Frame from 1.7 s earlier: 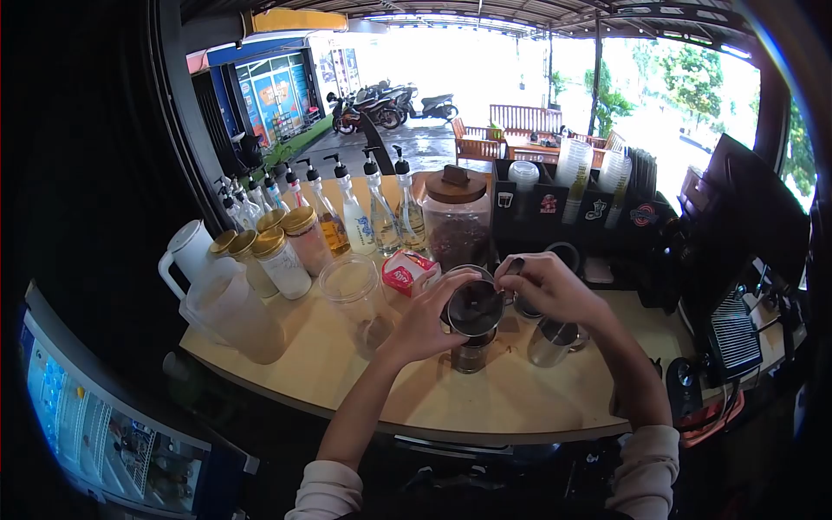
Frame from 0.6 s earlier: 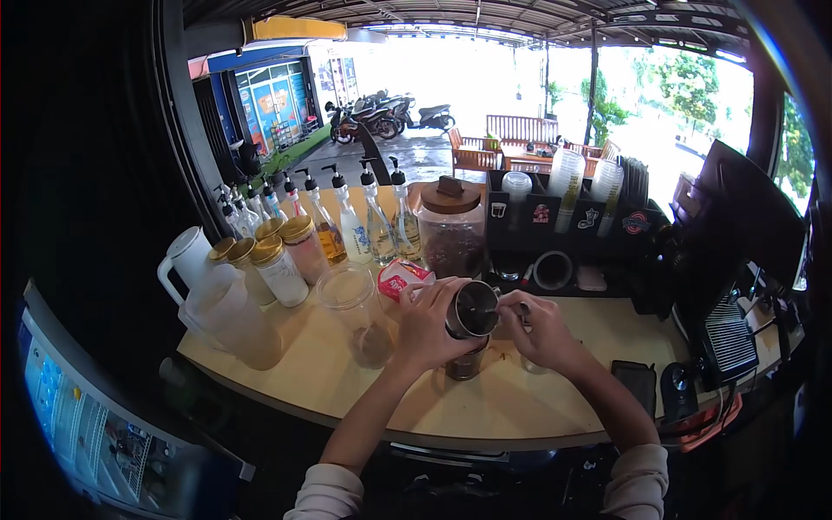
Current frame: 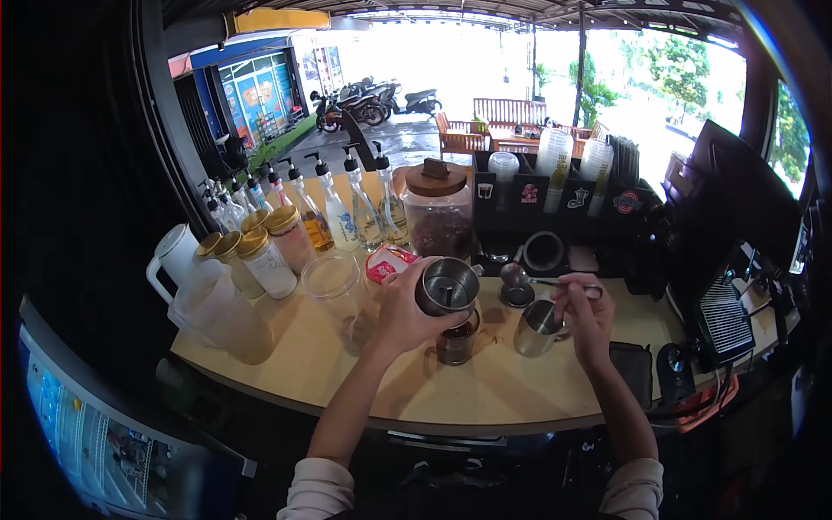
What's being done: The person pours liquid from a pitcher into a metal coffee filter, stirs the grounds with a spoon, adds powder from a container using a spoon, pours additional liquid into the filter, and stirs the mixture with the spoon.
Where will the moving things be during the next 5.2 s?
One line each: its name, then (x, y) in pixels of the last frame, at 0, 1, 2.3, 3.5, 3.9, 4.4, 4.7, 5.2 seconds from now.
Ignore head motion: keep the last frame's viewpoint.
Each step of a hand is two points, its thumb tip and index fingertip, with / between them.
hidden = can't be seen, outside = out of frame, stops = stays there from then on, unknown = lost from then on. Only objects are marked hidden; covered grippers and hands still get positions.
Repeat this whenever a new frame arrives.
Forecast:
metal coffee filter: (447, 289) (452, 302) (453, 309) stops
metal spoon: (543, 279) (493, 362) stops
clear plastic powder container: (341, 300) (341, 300) (347, 300) (367, 313) hidden hidden hidden (365, 310)
left hand: (464, 313)/(441, 261) (468, 328)/(445, 273) (363, 333)/(318, 306) (362, 353)/(335, 307) unknown
right hand: (574, 286)/(560, 279) (529, 353)/(521, 342) (344, 288)/(336, 277) (374, 322)/(357, 315) (377, 327)/(369, 322) (365, 331)/(358, 323) (363, 331)/(351, 321) (361, 322)/(353, 315)

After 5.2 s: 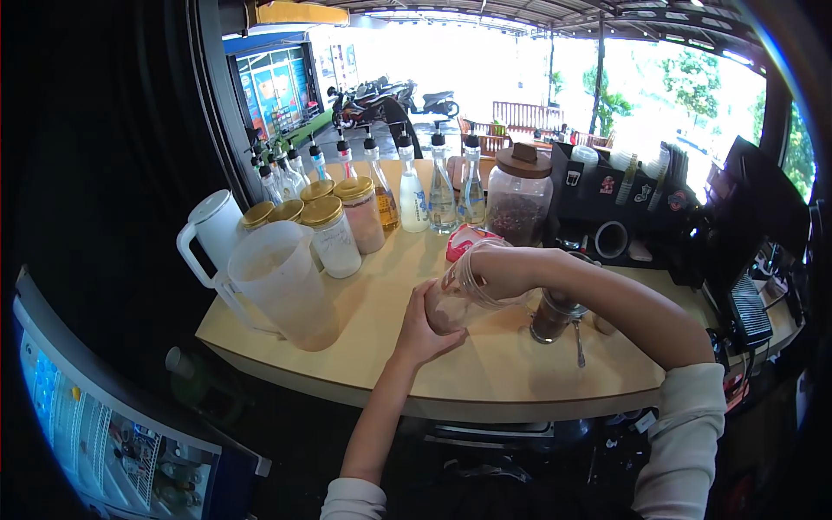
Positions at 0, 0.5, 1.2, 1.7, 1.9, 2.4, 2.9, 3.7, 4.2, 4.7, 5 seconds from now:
clear plastic powder container: (467, 285) (463, 282) (446, 278) (447, 265) (443, 266) (446, 264) stops
white plastic spoon: hidden (480, 283) (527, 237) (612, 254) (612, 254) (602, 255) (601, 256) (592, 263) (586, 259) (586, 261) (581, 234)
left hand: (462, 331)/(435, 281) (463, 331)/(432, 282) (467, 330)/(430, 286) (481, 310)/(440, 280) stops
right hand: (478, 294)/(464, 287) (493, 284)/(485, 279) (559, 239)/(548, 232) (635, 261)/(627, 253) (636, 267)/(629, 254) (625, 265)/(620, 255) (626, 270)/(620, 256) (620, 280)/(613, 259) (615, 282)/(606, 262) (615, 287)/(606, 267) (618, 256)/(606, 240)

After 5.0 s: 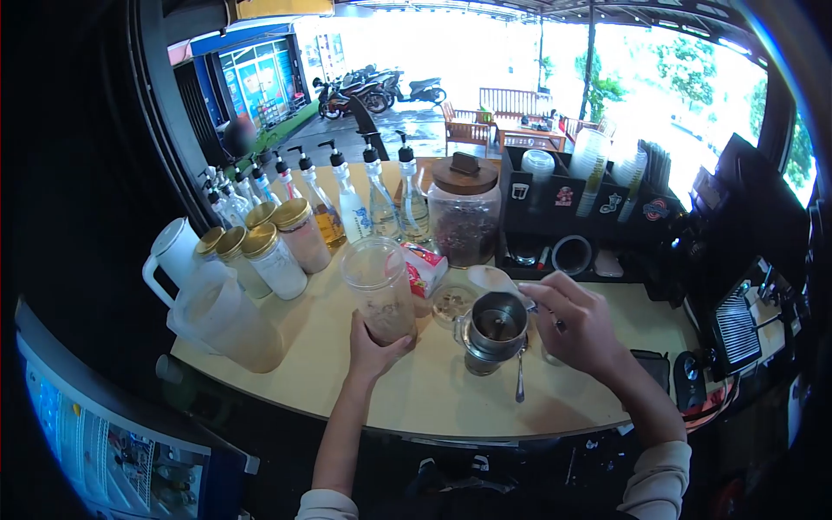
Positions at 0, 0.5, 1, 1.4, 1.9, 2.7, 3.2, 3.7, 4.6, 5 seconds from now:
small steel pitcher: (554, 347) (554, 347) (554, 347) (569, 337) (567, 338) (575, 290) (552, 281) stops
left hand: (408, 339)/(372, 304) (405, 339)/(364, 304) (388, 338)/(351, 312) (498, 350)/(477, 291) (511, 352)/(491, 303) (508, 352)/(486, 300) stops
right hand: (545, 306)/(526, 290) (399, 265)/(389, 266) (547, 301)/(541, 285) (600, 327)/(597, 323) (594, 332)/(590, 344) (607, 265)/(617, 282) (575, 247)/(591, 258) (563, 243)/(584, 254) stops

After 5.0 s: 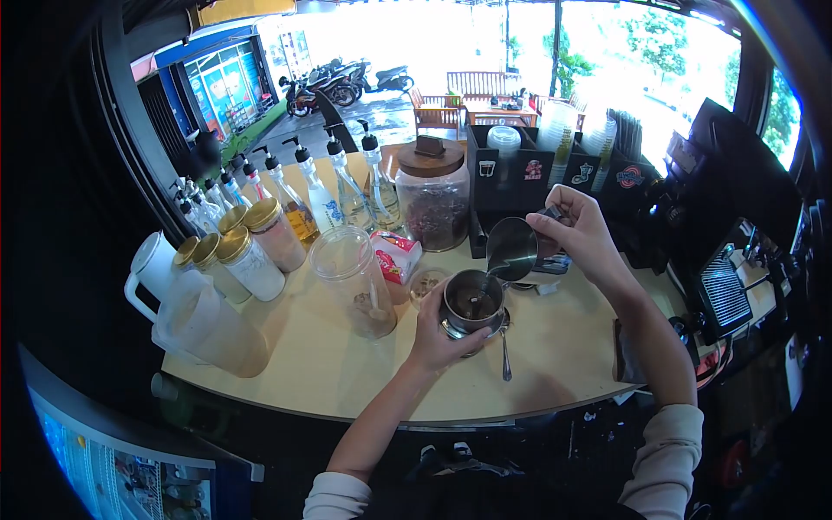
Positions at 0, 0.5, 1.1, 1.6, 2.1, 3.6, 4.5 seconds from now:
metal spoon: (506, 347) (506, 347) (506, 347) (506, 347) (506, 347) (519, 333) (499, 296)
small steel pitcher: (521, 250) (515, 244) (516, 239) (543, 243) (576, 299) (586, 300) (586, 300)
right hand: (527, 216)/(551, 221) (516, 210)/(543, 215) (516, 206)/(547, 211) (556, 215)/(578, 225) (598, 283)/(606, 293) (522, 342)/(515, 335) (495, 302)/(491, 293)

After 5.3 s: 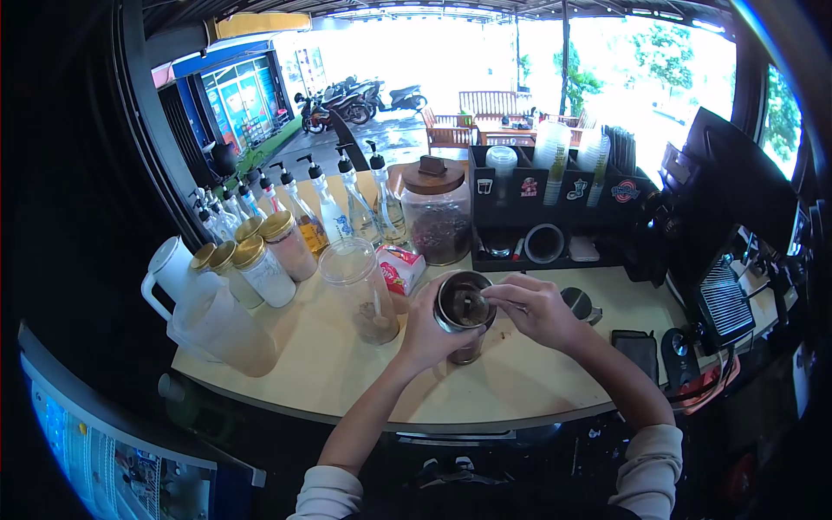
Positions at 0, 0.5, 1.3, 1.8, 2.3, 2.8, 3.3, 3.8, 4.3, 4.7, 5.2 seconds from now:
metal spoon: (490, 302) (485, 304) (485, 287) (488, 292) (488, 291) (495, 301) (504, 296) (499, 287) (497, 285) (492, 296) (481, 304)
right hand: (494, 311)/(486, 300) (494, 317)/(482, 304) (498, 291)/(490, 289) (494, 299)/(490, 291) (493, 296)/(488, 292) (498, 302)/(490, 302) (506, 293)/(497, 300) (502, 288)/(495, 290) (497, 294)/(493, 292) (495, 296)/(493, 296) (485, 298)/(482, 296)

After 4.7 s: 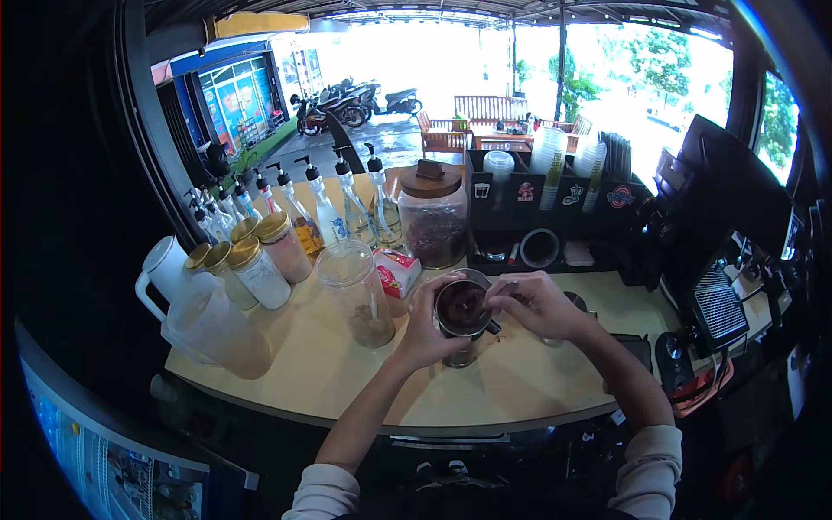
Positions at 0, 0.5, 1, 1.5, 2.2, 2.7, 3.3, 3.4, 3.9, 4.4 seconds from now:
metal spoon: (491, 299) (481, 307) (489, 301) (496, 294) (487, 317) (485, 311) (491, 293) (491, 312) (486, 309) (483, 309)
left hand: (473, 338)/(456, 278) (485, 331)/(450, 283) (470, 330)/(456, 272) (469, 334)/(455, 273) (488, 327)/(456, 277) (486, 329)/(458, 272) (483, 333)/(463, 271) stops
right hand: (493, 299)/(491, 299) (484, 301)/(481, 299) (494, 301)/(489, 302) (504, 277)/(499, 282) (501, 333)/(493, 318) (503, 332)/(497, 317) (508, 320)/(502, 303) (504, 330)/(498, 315) stops

